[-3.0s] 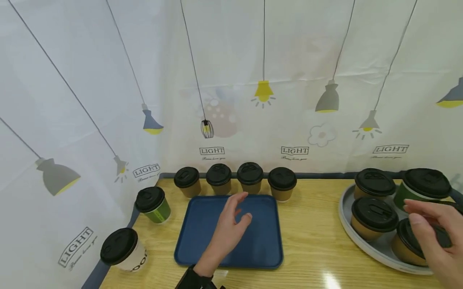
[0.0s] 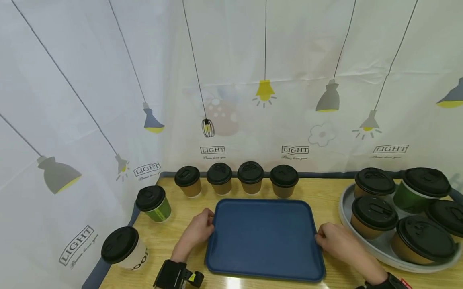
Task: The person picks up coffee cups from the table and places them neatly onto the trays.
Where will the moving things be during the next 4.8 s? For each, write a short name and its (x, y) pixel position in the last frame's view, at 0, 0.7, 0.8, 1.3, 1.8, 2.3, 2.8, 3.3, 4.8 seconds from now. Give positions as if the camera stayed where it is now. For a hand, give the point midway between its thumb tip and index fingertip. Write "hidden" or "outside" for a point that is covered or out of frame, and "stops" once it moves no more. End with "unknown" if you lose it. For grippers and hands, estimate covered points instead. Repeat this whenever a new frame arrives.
white lettered cup with black lid: (125, 249) (125, 249) (125, 249) (125, 249) (137, 244) (151, 236) (211, 223) (274, 235) (304, 207)
left hand: (215, 217) (193, 199) (180, 198) (141, 215) (146, 226) (160, 221) (220, 214) (279, 226) (303, 197)

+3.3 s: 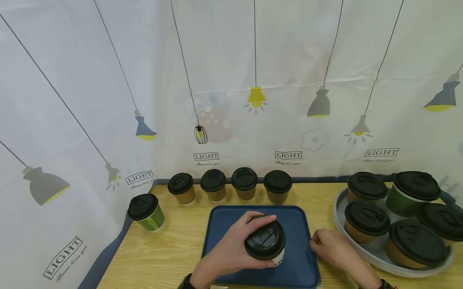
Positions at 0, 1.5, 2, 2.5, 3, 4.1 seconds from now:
white lettered cup with black lid: (266, 242) (297, 213) (298, 211) (295, 209) (294, 208) (300, 209)
left hand: (272, 232) (297, 203) (297, 201) (292, 198) (290, 200) (225, 200)

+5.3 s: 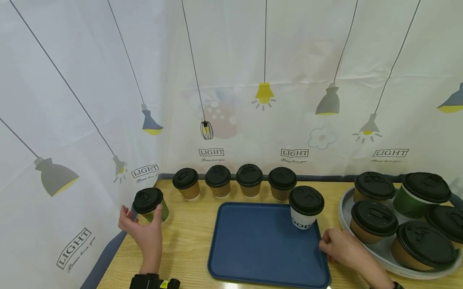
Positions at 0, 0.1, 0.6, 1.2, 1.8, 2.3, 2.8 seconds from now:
green paper cup with black lid: (152, 206) (152, 206) (152, 206) (151, 206) (152, 206) (179, 201) hidden
left hand: (147, 201) (146, 202) (148, 202) (152, 201) (157, 199) (188, 196) unknown

